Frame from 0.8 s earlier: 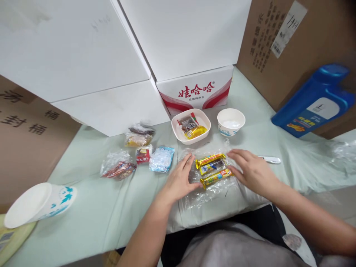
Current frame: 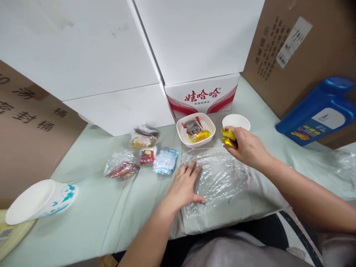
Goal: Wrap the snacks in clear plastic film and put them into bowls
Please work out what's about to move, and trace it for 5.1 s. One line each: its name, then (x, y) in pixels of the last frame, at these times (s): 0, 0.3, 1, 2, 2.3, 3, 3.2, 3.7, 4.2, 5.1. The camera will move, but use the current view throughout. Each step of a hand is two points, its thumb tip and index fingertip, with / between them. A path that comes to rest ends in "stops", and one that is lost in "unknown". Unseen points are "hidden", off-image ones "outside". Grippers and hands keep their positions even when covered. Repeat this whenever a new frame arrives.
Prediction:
bunch of yellow snack bars: (229, 138) (194, 118) (196, 125) stops
clear plastic film: (214, 180) (214, 180) (216, 179) (214, 175) (213, 175) (215, 173) (215, 173) (219, 171) (217, 170) (214, 170)
left hand: (204, 203)/(202, 166) (202, 204)/(201, 166) (195, 174)/(192, 165) (189, 169)/(188, 164) (187, 167)/(187, 160) (206, 188)/(209, 170) (203, 184)/(202, 167) (193, 190)/(197, 193) (190, 171)/(190, 171) (196, 172)/(198, 166)
right hand: (226, 145)/(223, 130) (195, 124)/(189, 112) (231, 187)/(224, 164) (242, 161)/(239, 160) (237, 159)/(237, 157) (232, 183)/(227, 162) (234, 195)/(226, 168) (253, 185)/(249, 181) (250, 165)/(246, 165) (235, 193)/(226, 168)

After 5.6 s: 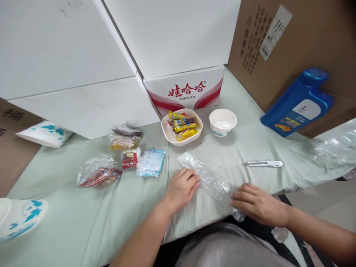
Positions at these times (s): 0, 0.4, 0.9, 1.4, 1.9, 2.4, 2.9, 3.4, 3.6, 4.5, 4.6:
clear plastic film: (211, 183) (206, 171) (202, 166) (202, 164) (202, 169) (201, 168) (205, 164) (209, 143) (217, 124) hidden hidden
blue snack packets: (151, 162) (151, 162) (151, 162) (151, 162) (151, 162) (151, 162) (151, 162) (151, 162) (151, 162) (198, 170) (199, 170)
clear plastic film: (151, 162) (151, 162) (151, 162) (151, 162) (151, 162) (151, 162) (151, 162) (151, 162) (151, 162) (198, 170) (199, 170)
left hand: (196, 180)/(200, 178) (192, 191)/(206, 192) (189, 190)/(201, 193) (187, 182)/(198, 181) (195, 181)/(199, 180) (191, 181)/(197, 168) (196, 179)/(201, 171) (188, 174)/(193, 171) (189, 174)/(193, 172) (196, 181)/(204, 175) (197, 182)/(201, 172)
right hand: (242, 210)/(231, 205) (217, 181)/(207, 180) (200, 153)/(198, 148) (205, 170)/(201, 165) (211, 189)/(209, 184) (204, 159)/(205, 160) (208, 151)/(206, 151) (216, 145)/(206, 144) (220, 122)/(216, 121) (255, 165)/(251, 161) (257, 163)/(254, 162)

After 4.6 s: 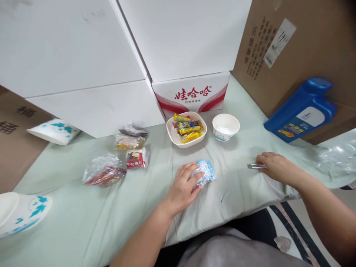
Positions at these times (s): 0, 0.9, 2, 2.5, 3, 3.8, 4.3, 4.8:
blue snack packets: (202, 173) (202, 172) (200, 162) (200, 162) (200, 162) (197, 181) (202, 165) (175, 132)
clear plastic film: (203, 173) (203, 172) (200, 155) (199, 161) (201, 165) (202, 189) stops
white utility knife: (261, 167) (248, 162) stops
left hand: (200, 184)/(205, 174) (191, 178)/(196, 176) (186, 172)/(189, 165) (179, 172)/(184, 173) (191, 185)/(203, 180) (190, 191)/(194, 165) (192, 201)/(191, 168) (192, 202)/(192, 169)
right hand: (260, 168)/(258, 167) (217, 179)/(211, 159) (211, 162)/(207, 154) (219, 165)/(215, 165) (214, 183)/(208, 172) (203, 192)/(194, 172) (201, 165)/(201, 155) (172, 127)/(174, 121)

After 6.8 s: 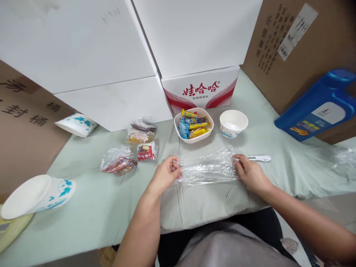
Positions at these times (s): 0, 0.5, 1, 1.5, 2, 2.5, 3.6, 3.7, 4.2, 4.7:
clear plastic film: (207, 168) (204, 168) (198, 169) (198, 166) (199, 165) (202, 165) (203, 171) (204, 171) (210, 176) (209, 174)
left hand: (182, 169)/(179, 162) (178, 176)/(180, 164) (172, 174)/(172, 162) (183, 177)/(183, 163) (176, 171)/(172, 166) (182, 180)/(178, 168) (175, 195)/(177, 189) (179, 195)/(183, 188) (171, 183)/(172, 180) (177, 179)/(180, 173)
right hand: (236, 161)/(232, 158) (231, 158)/(232, 147) (211, 178)/(206, 157) (214, 176)/(214, 152) (224, 189)/(217, 165) unknown

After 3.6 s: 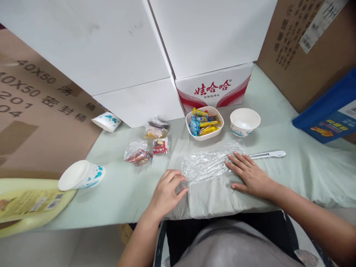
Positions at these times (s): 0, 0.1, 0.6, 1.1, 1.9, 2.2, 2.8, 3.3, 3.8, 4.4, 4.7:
clear plastic film: (210, 165) (210, 165) (213, 171) (212, 170) (231, 190) (222, 165) (221, 162) (215, 159) (216, 158) (211, 160) (228, 136)
left hand: (184, 187)/(186, 182) (187, 187)/(192, 182) (181, 175)/(182, 174) (187, 172)/(190, 167) (216, 180)/(224, 173) (210, 182)/(220, 183) (216, 179)/(220, 177) (206, 166)/(212, 164) (206, 166)/(214, 161) (209, 167)/(210, 167) (204, 160)/(205, 163)
right hand: (231, 185)/(225, 164) (233, 183)/(227, 165) (246, 173)/(241, 172) (238, 173)/(235, 164) (252, 213)/(240, 217) (224, 157)/(221, 157) (224, 146)/(225, 142) (222, 172)/(219, 173) (219, 155)/(218, 151) (215, 166)/(208, 161) (233, 137)/(226, 137)

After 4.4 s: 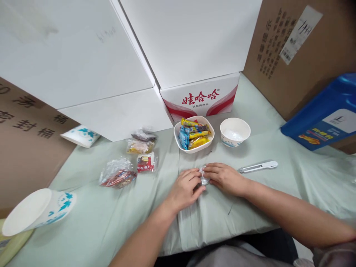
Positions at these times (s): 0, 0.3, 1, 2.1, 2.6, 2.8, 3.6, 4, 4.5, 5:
clear plastic film: (204, 176) (221, 149) hidden hidden hidden hidden hidden hidden hidden hidden
red and white snack packet: (145, 163) (145, 163) (152, 160) (198, 182) (198, 179) (198, 179) (197, 181) (197, 181) (197, 181) (201, 191)
clear plastic film: (147, 162) (147, 162) (155, 158) (202, 178) (202, 175) (202, 175) (208, 175) (211, 178) (210, 175) (205, 188)
white utility knife: (259, 167) (259, 167) (259, 167) (222, 177) (232, 161) (241, 157) (248, 165) stops
small white paper bowl: (235, 132) (235, 132) (236, 134) (226, 147) (230, 137) (232, 134) stops
left hand: (202, 185)/(203, 184) (196, 177)/(198, 180) (154, 162)/(152, 153) (201, 187)/(201, 174) (200, 184)/(197, 167) (195, 178)/(193, 171) (181, 177)/(190, 173) (196, 188)/(199, 191) (197, 187)/(203, 184) (205, 201)/(198, 199)
right hand: (209, 182)/(201, 177) (226, 151)/(219, 150) (240, 150)/(237, 145) (227, 181)/(218, 176) (233, 163)/(226, 151) (242, 159)/(237, 153) (234, 173)/(232, 173) (224, 191)/(213, 177) (217, 197)/(213, 189) (220, 210)/(222, 211)

